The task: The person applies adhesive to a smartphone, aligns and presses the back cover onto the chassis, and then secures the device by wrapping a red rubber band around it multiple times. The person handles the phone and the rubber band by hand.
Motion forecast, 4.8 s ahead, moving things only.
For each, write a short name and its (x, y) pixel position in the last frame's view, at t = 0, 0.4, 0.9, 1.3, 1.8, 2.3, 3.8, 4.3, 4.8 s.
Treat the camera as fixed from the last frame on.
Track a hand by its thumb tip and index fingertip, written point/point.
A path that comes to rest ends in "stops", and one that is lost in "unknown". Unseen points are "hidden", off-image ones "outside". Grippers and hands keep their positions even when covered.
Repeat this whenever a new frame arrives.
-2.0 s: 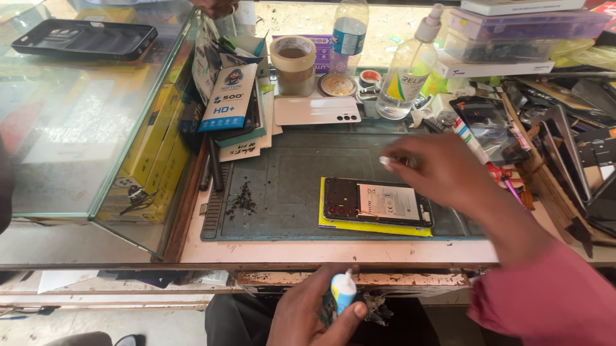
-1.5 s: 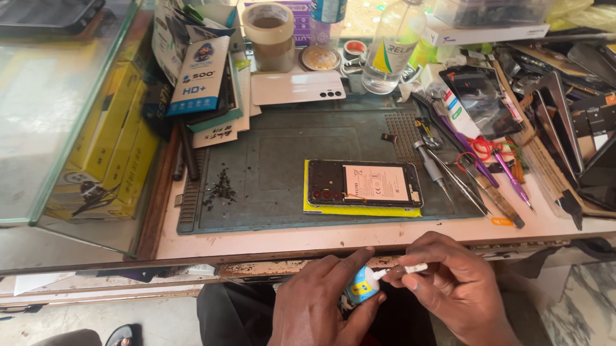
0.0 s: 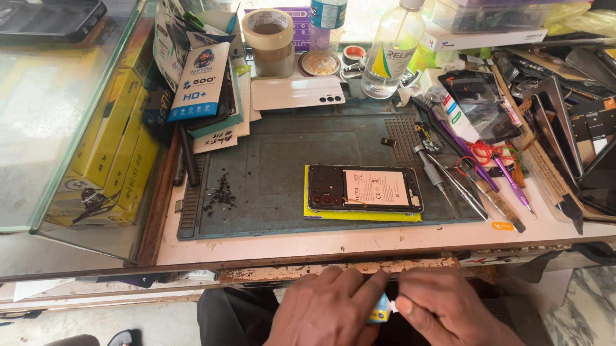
blue and white glue tube: (379, 308) (393, 283) (443, 94) (405, 106) stops
small white glue cap: (394, 307) hidden hidden hidden hidden hidden (433, 112) stops
pearly phone back cover: (297, 92) (297, 92) (297, 92) (297, 92) (299, 92) (316, 101) (350, 183) (344, 184) (344, 183)
left hand: (371, 327)/(381, 271) (378, 292)/(392, 244) (312, 208)/(293, 171) (306, 208)/(296, 191) (301, 203)/(290, 187) (300, 191)/(225, 139) (278, 193)/(282, 186) (280, 195)/(289, 180) (281, 198)/(292, 181)
right hand: (393, 302)/(417, 305) (405, 275)/(412, 276) (467, 98)/(467, 96) (431, 112)/(433, 103) (326, 106)/(319, 81) (360, 108)/(328, 54) (365, 214)/(340, 171) (359, 216)/(340, 174) (361, 217)/(342, 175)

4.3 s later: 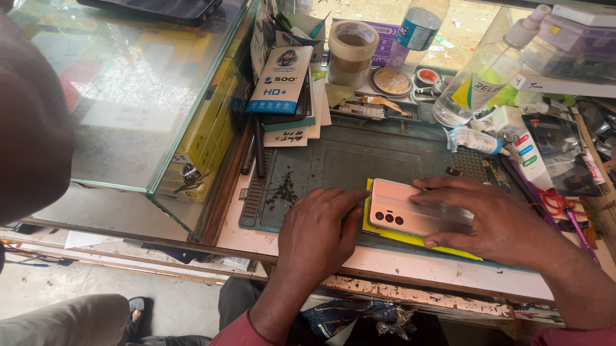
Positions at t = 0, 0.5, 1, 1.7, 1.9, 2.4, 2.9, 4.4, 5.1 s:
pearly phone back cover: (422, 211) (422, 210) (426, 210) (440, 214) (449, 214) (454, 217) (454, 218) (470, 211) (472, 222)
left hand: (354, 209)/(363, 196) (354, 212)/(367, 197) (377, 218)/(371, 204) (380, 218)/(382, 201) (384, 218)/(385, 199) (386, 223)/(394, 199) (403, 222)/(403, 205) (394, 211)/(408, 189) (397, 220)/(404, 202)
right hand: (425, 245)/(410, 198) (426, 247)/(411, 200) (427, 248)/(412, 200) (462, 226)/(452, 189) (510, 220)/(502, 204) (498, 266)/(481, 244) (518, 268)/(482, 238) (515, 242)/(504, 219) (474, 259)/(472, 219)

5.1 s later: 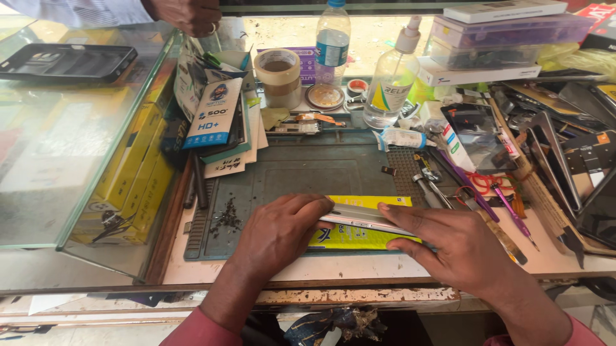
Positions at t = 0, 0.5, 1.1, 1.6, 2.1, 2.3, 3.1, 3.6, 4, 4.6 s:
smartphone body: (366, 221) (360, 222) (371, 214) (382, 219) (379, 229) (376, 228) (371, 229) (378, 233) (386, 247) (349, 272)
pearly phone back cover: (366, 215) (359, 216) (370, 211) (381, 219) (379, 235) (376, 235) (370, 235) (378, 239) (383, 252) hidden
left hand: (322, 225)/(326, 207) (329, 227)/(323, 206) (321, 207)/(295, 161) (333, 223)/(329, 183) (326, 231)/(328, 206) (324, 229)/(325, 204) (320, 228)/(320, 202) (323, 233)/(324, 205) (322, 241)/(331, 226) (296, 258)/(355, 225)
right hand: (392, 247)/(383, 211) (397, 245)/(391, 216) (407, 236)/(397, 217) (420, 240)/(441, 174) (411, 247)/(412, 234) (407, 245)/(409, 229) (417, 237)/(405, 226) (425, 244)/(413, 231) (426, 263)/(421, 240) (405, 322)/(404, 292)

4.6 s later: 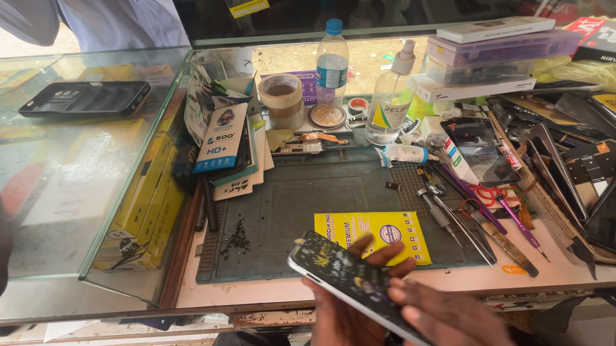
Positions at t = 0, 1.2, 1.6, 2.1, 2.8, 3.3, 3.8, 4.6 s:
smartphone body: (359, 287) (357, 334) (296, 273) (282, 244) (280, 239) (291, 234) (349, 235) (363, 227)
small black SIM tray: (393, 185) (393, 185) (393, 185) (390, 186) (394, 198) (403, 196) (415, 208) (427, 200)
left hand: (306, 276)/(362, 241) outside/(364, 336) (304, 278)/(301, 253) (293, 246)/(293, 232) (291, 242)/(291, 229) (305, 238)/(299, 222) (356, 244)/(345, 225) (353, 241)/(357, 205)
right hand: (416, 336)/(413, 305) outside (408, 182)/(405, 175) (392, 191)/(397, 186) (397, 203)/(398, 195) (403, 204)/(405, 196) (421, 217)/(419, 206) (434, 211)/(432, 203)

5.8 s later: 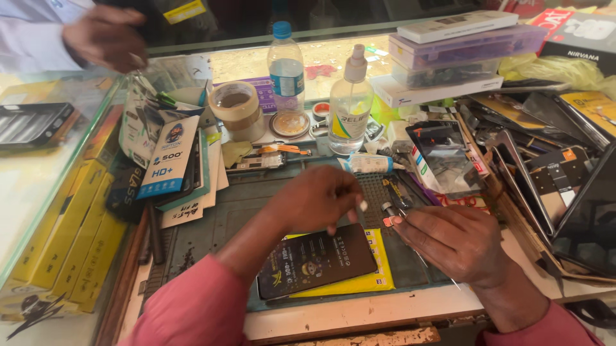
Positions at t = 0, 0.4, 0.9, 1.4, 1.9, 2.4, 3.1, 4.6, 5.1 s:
smartphone body: (317, 260) (317, 260) (317, 260) (317, 260) (317, 260) (317, 260) (317, 260) (307, 256) (308, 271)
small black SIM tray: (393, 221) (385, 229) (384, 231) (388, 231) (385, 236) (381, 236) (382, 239) (402, 249) (386, 261)
tiny white SIM card: (363, 206) (373, 224) (379, 233) (384, 232) (381, 237) hidden hidden hidden hidden
left hand: (355, 201)/(354, 206) (373, 223)/(369, 232) (377, 228)/(367, 239) (386, 234)/(381, 235) (378, 234)/(376, 239) (371, 230)/(374, 240) (377, 235)/(376, 244) (314, 280)/(301, 220) (327, 291)/(309, 228)
right hand: (404, 236)/(402, 223) (409, 243)/(394, 230) (407, 247)/(396, 235) (404, 245)/(400, 236) (406, 247)/(395, 236) (401, 246)/(391, 233) (391, 251)/(392, 239) (404, 259)/(402, 247) (388, 271)/(386, 259)

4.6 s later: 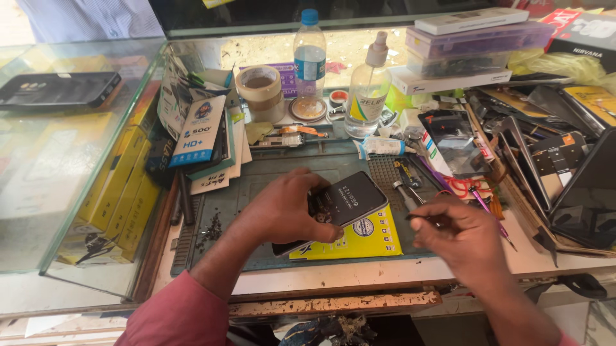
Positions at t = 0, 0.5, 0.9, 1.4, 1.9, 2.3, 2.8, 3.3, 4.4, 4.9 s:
smartphone body: (330, 212) (333, 222) (334, 218) (340, 214) (314, 179) (312, 192) (325, 193) (335, 193) (306, 224) (303, 219)
small black SIM tray: (414, 218) (399, 224) (437, 222) (421, 236) (423, 238) (391, 240) (372, 245) (372, 244) hidden hidden
left hand: (335, 237)/(323, 187) (347, 243)/(330, 193) (338, 224)/(343, 210) (346, 227)/(347, 217) (343, 208)/(317, 154) (334, 194)/(308, 166) (368, 203)/(322, 170) (378, 212)/(327, 174) (380, 248)/(305, 199) (370, 250)/(299, 194)
right hand: (415, 227)/(414, 216) (401, 233)/(399, 223) (444, 231)/(443, 221) (430, 244)/(424, 232) (429, 244)/(424, 234) (394, 249)/(391, 236) (381, 252)/(378, 242) (378, 254)/(375, 244) (389, 251)/(391, 235) (388, 262)/(382, 241)

